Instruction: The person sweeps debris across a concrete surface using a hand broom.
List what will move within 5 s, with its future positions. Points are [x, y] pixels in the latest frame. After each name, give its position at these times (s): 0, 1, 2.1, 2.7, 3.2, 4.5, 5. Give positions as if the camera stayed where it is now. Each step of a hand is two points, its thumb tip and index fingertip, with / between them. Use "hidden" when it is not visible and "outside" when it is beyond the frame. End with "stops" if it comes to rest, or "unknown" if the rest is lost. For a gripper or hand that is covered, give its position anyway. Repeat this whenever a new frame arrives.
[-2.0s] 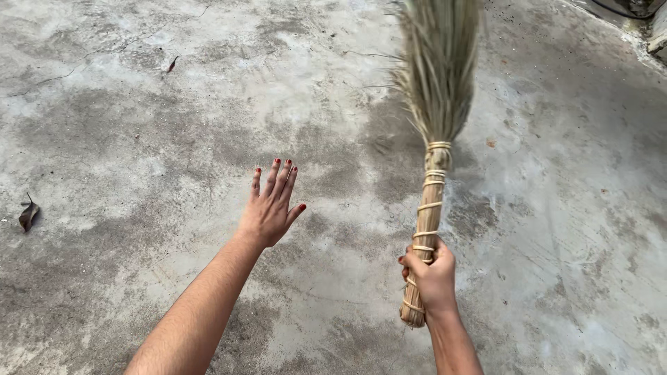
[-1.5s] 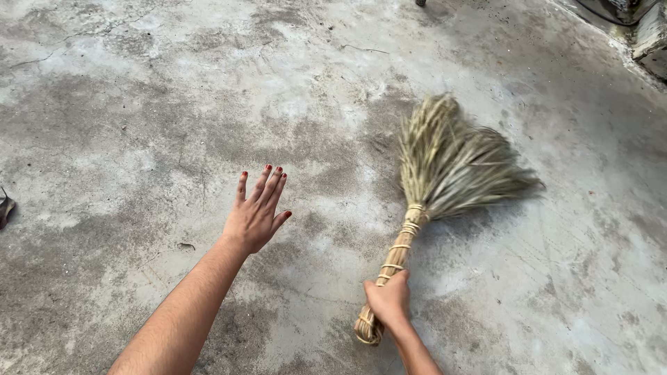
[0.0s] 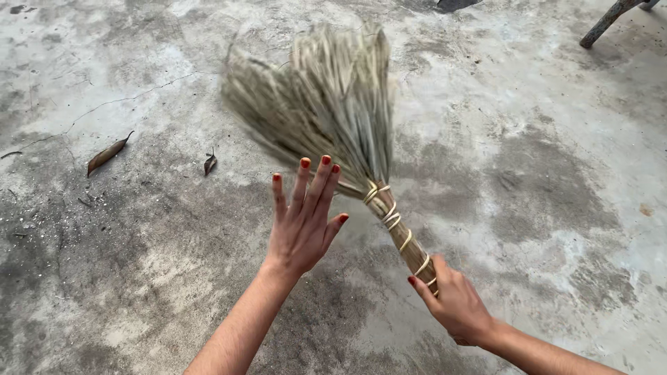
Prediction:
straw hand broom: [360, 167] [192, 197] [80, 282] [268, 140] outside [261, 202] [525, 136]
left hand: [349, 213]/[333, 165] [311, 246]/[280, 202] [199, 285]/[146, 259] [195, 276]/[144, 255] [66, 323]/outside [186, 300]/[138, 276] [313, 228]/[299, 187]
right hand: [414, 281]/[427, 276] [317, 251]/[323, 230] [241, 294]/[215, 278] [343, 186]/[326, 158] outside [358, 218]/[335, 196] [556, 255]/[571, 236]

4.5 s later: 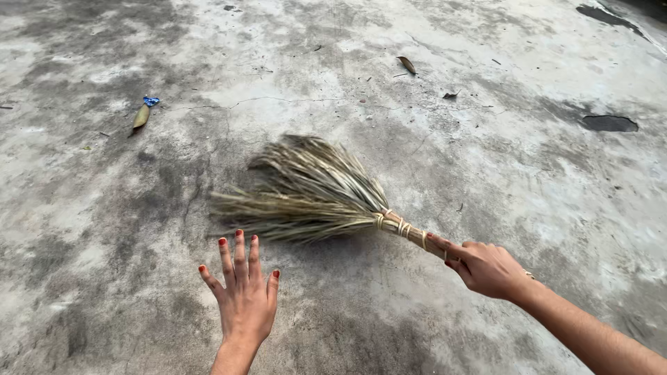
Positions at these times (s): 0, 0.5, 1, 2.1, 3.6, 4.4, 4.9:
straw hand broom: [360, 214] [661, 242] outside hidden outside outside outside
left hand: [277, 273]/[252, 237] [406, 253]/[407, 212] [442, 276]/[451, 235] [544, 364]/[567, 323] outside/[625, 372] outside/[627, 351] [562, 344]/[568, 301]
right hand: [448, 261]/[430, 232] outside outside unknown

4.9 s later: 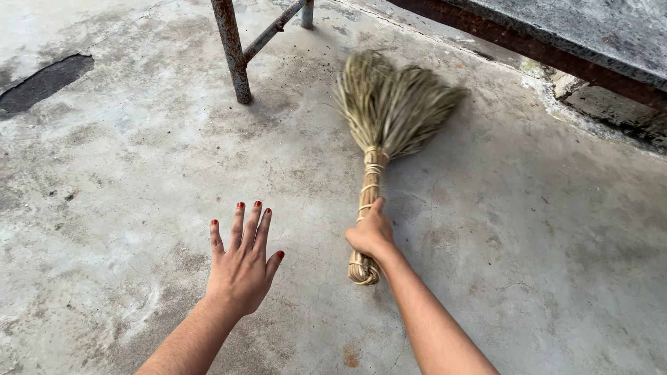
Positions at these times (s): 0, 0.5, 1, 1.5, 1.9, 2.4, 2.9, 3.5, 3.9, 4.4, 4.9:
straw hand broom: [377, 151] [505, 183] [650, 306] [488, 135] [344, 141] [472, 132] [312, 201] [404, 181] [242, 235] [419, 188] [514, 315]
left hand: [281, 254]/[267, 213] [277, 252]/[265, 211] [314, 249]/[303, 207] [311, 258]/[297, 220] [266, 266]/[257, 220] [231, 286]/[231, 237] [226, 268]/[210, 225] [207, 255]/[186, 216] [179, 255]/[152, 215] [238, 266]/[231, 221] [302, 282]/[299, 239]
right hand: [357, 237]/[388, 199] [473, 267]/[494, 245] [589, 334]/[614, 344] [477, 213]/[492, 198] [412, 223]/[401, 178] [501, 243]/[514, 202] [337, 316]/[349, 260] [375, 305]/[413, 265] outside/[274, 314] [396, 329]/[429, 288] outside

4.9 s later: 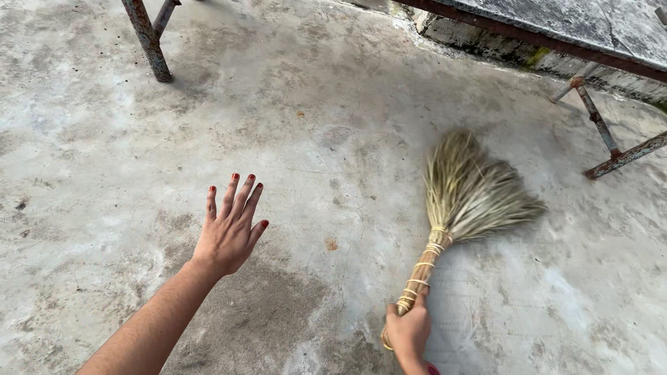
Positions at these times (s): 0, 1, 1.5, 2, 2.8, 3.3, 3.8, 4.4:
straw hand broom: [446, 229] [420, 195] [187, 135] [276, 192] [238, 177] outside [88, 300] outside
left hand: [263, 223]/[255, 185] [182, 206]/[168, 164] [175, 201]/[165, 159] [134, 232]/[125, 192] [67, 221]/[34, 191] [103, 176]/[65, 125] [75, 221]/[38, 183] [105, 206]/[61, 167]
right hand: [392, 307]/[423, 288] [375, 270]/[404, 253] [221, 235]/[231, 198] [259, 320]/[291, 279] [243, 292]/[267, 255] [137, 323]/[117, 278] [236, 226]/[216, 224] [201, 306]/[176, 305]

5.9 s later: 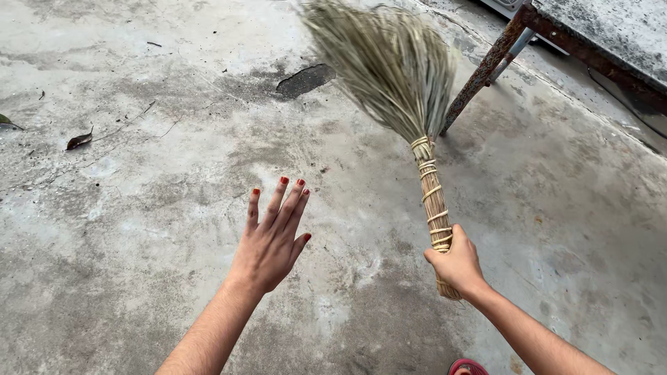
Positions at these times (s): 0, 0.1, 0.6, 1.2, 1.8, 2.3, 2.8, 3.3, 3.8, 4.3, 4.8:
straw hand broom: [417, 133] [431, 139] [409, 145] [385, 144] [331, 161] [510, 243] [485, 203] [479, 227] [309, 129] outside outside
left hand: [311, 235]/[305, 192] [306, 237]/[302, 194] [257, 221]/[256, 175] [245, 220]/[237, 182] [241, 235]/[229, 202] [340, 232]/[331, 201] [345, 250]/[336, 217] [302, 253]/[293, 221] [238, 236]/[218, 210] outside/[64, 276] outside
right hand: [425, 250]/[438, 239] [403, 229]/[411, 223] [360, 201]/[365, 203] [362, 211]/[369, 208] [351, 259]/[357, 247] outside/[497, 363] [438, 270]/[465, 263] [438, 317]/[456, 311] [326, 242]/[335, 228] [180, 337]/[150, 301] outside

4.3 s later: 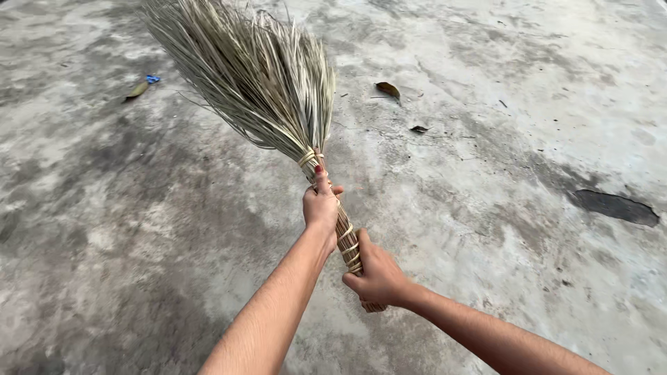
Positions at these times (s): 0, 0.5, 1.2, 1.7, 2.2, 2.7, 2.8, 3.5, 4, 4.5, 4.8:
straw hand broom: [300, 146] [137, 298] [432, 171] [289, 281] [446, 178] [237, 299] [245, 303] [230, 288] [286, 195] [288, 141] [182, 319]
left hand: [322, 170]/[335, 189] [199, 270]/[203, 285] [323, 234]/[326, 198] [379, 220]/[389, 184] [330, 221]/[335, 190] [377, 189]/[372, 159] [380, 193]/[374, 164] [295, 213]/[283, 187] [238, 223]/[222, 195] [271, 228]/[273, 193] [269, 267]/[287, 233]
right hand: [350, 276]/[356, 240] [254, 298]/[219, 290] [476, 239]/[472, 208] [398, 320]/[378, 294] [497, 246]/[495, 216] [360, 312]/[332, 296] [354, 314]/[326, 301] [333, 290]/[307, 278] [360, 217]/[343, 197] [335, 205]/[332, 170] [279, 291]/[257, 261]

